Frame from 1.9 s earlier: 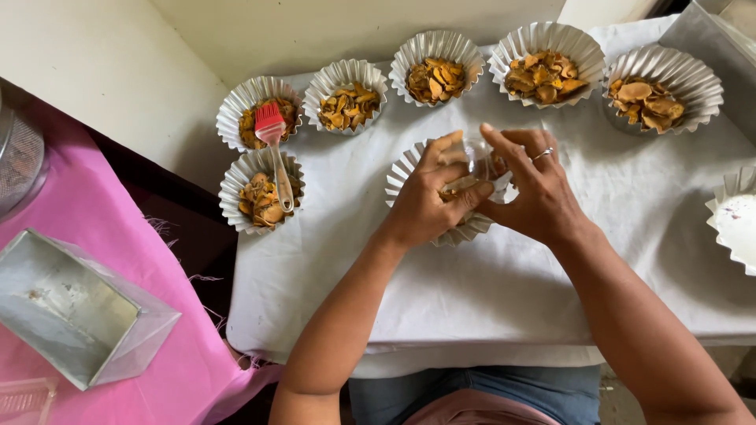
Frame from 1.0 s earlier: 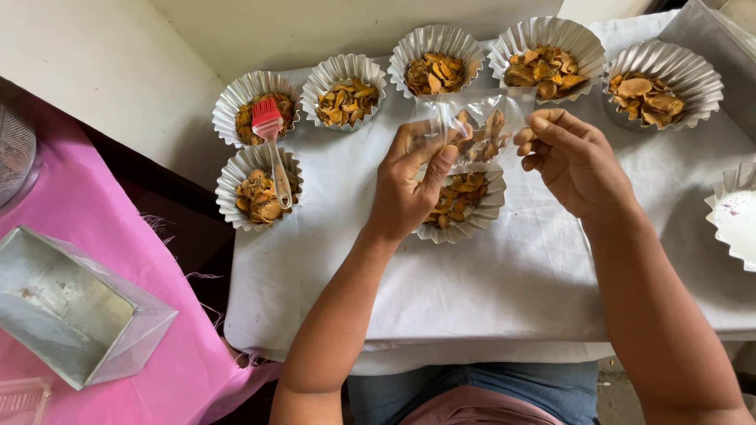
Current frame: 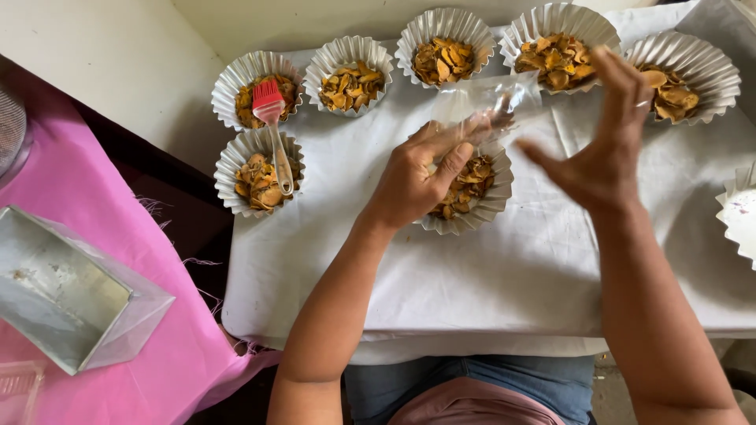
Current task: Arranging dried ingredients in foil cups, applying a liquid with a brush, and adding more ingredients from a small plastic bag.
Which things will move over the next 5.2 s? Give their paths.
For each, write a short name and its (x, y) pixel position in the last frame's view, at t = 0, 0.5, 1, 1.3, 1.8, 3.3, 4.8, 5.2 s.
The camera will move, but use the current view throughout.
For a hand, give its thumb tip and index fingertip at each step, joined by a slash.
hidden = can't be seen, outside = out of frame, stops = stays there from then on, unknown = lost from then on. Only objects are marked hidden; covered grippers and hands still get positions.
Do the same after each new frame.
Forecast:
small clear plastic bag: (494, 111) (556, 109) (537, 126) (530, 130) (525, 135) (499, 151) (527, 124) (529, 129)
bunch of dried orange-brown slices: (468, 187) (468, 187) (468, 187) (474, 189) (474, 179) (467, 141) (468, 179) (468, 177)
left hand: (470, 152)/(480, 119) (470, 169)/(465, 145) (467, 200)/(465, 161) (471, 205)/(476, 171) (476, 194)/(463, 175) (464, 152)/(474, 122) (450, 205)/(443, 180) (436, 192)/(441, 187)
right hand: (515, 137)/(594, 54) (523, 147)/(577, 78) (513, 165)/(543, 87) (512, 171)/(536, 94) (511, 175)/(527, 100) (482, 183)/(503, 112) (508, 161)/(543, 92) (508, 170)/(533, 95)

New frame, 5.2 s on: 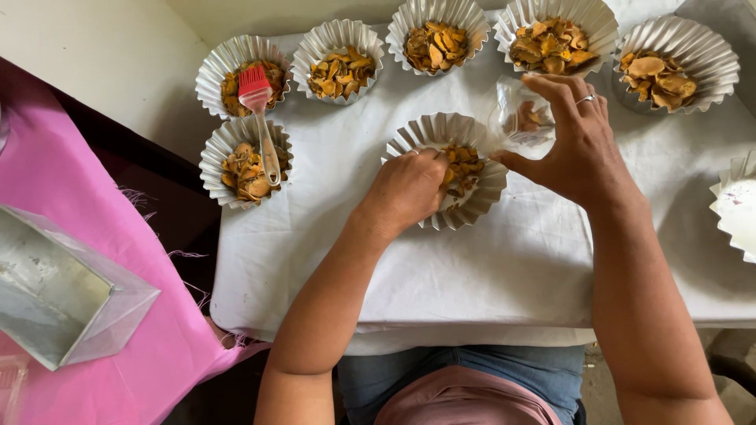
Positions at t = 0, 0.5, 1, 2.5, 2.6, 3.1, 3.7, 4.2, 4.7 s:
small clear plastic bag: (522, 118) (505, 130) (493, 138) (498, 130) (502, 126) (489, 137) (484, 142) (478, 145) (487, 133)
bunch of dried orange-brown slices: (458, 168) (441, 143) (438, 140) (467, 129) (471, 123) (501, 135) (493, 139) (490, 142) (499, 132)
left hand: (427, 183)/(433, 178) (451, 156)/(449, 142) (465, 154)/(443, 125) (463, 137)/(460, 123) (474, 150)/(465, 131) (498, 192)/(479, 160) (494, 186)/(477, 146) (503, 197)/(470, 150) (486, 181)/(469, 166)
right hand: (500, 160)/(526, 83) (497, 164)/(504, 100) (481, 173)/(489, 107) (481, 166)/(507, 91) (479, 164)/(508, 89) (479, 166)/(497, 100) (478, 169)/(490, 109) (480, 173)/(484, 113) (479, 167)/(500, 99)

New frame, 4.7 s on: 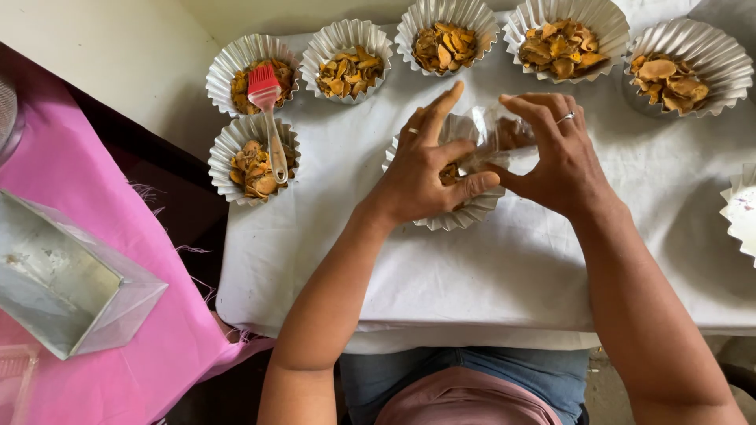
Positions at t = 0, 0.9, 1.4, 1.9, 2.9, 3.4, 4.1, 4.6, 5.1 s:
small clear plastic bag: (496, 135) (521, 119) (512, 128) (492, 143) (507, 133) (503, 131) (533, 115) (530, 116) (525, 124)
bunch of dried orange-brown slices: (508, 133) (461, 176) (438, 157) (438, 147) (512, 132) (515, 129) (468, 182) (459, 184) (450, 185)
left hand: (494, 182)/(477, 167) (465, 199)/(460, 163) (443, 165)/(444, 163) (464, 155)/(459, 138) (488, 174)/(478, 146) (494, 193)/(493, 156) (457, 179)/(474, 175) (451, 191)/(456, 191) (426, 191)/(432, 182)
right hand: (487, 169)/(509, 100) (500, 157)/(527, 86) (503, 161)/(516, 96) (479, 175)/(490, 113) (485, 174)/(511, 101) (488, 169)/(509, 101) (510, 151)/(546, 81) (507, 150)/(542, 82) (503, 158)/(530, 87)

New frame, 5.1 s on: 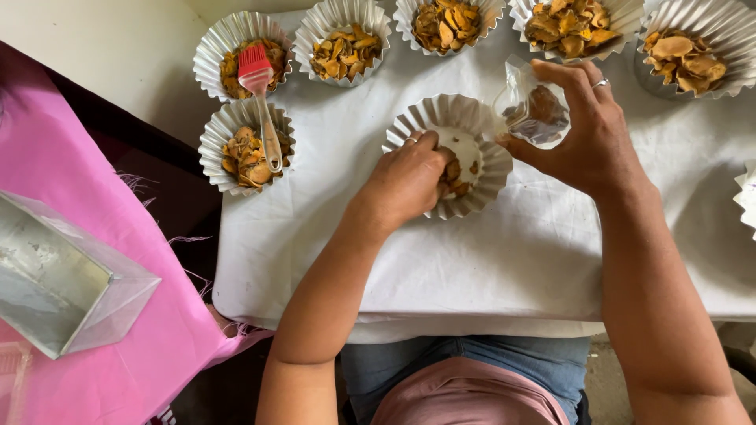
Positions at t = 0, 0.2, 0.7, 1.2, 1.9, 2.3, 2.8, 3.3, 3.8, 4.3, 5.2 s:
small clear plastic bag: (532, 107) (531, 106) (528, 112) (515, 121) (519, 102) (532, 89) (535, 100) (528, 112) (512, 127) (535, 103) (532, 99)
bunch of dried orange-brown slices: (451, 172) (462, 172) (462, 164) (446, 131) (516, 107) (526, 94) (520, 102) (508, 111) (455, 117) (510, 101) (514, 99)
left hand: (427, 179)/(433, 169) (435, 172)/(445, 164) (430, 170)/(442, 169) (459, 142)/(461, 125) (455, 116)/(460, 92) (465, 177)/(464, 167) (431, 172)/(429, 168) (432, 161)/(438, 156) (477, 126)/(467, 102) (436, 129)/(457, 107) (441, 175)/(457, 173)
right hand: (507, 144)/(538, 68) (507, 144)/(537, 69) (508, 150)/(529, 75) (502, 159)/(512, 89) (508, 144)/(545, 74) (517, 129)/(555, 63) (518, 142)/(550, 69) (513, 150)/(536, 74) (489, 162)/(514, 94) (511, 146)/(551, 76) (514, 136)/(551, 67)

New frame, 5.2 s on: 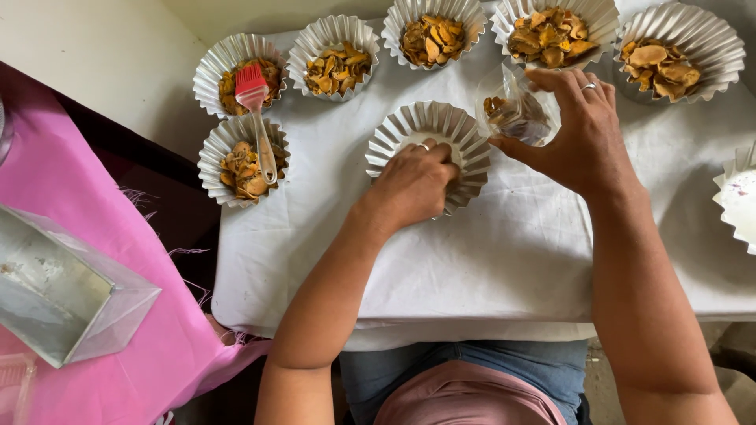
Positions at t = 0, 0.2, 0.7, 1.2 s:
left hand: (432, 183)/(447, 181) (410, 166)/(423, 151) (417, 177)/(433, 169) (418, 174)/(430, 175)
right hand: (499, 144)/(530, 78) (498, 144)/(529, 81) (495, 145)/(525, 83) (493, 153)/(515, 87)

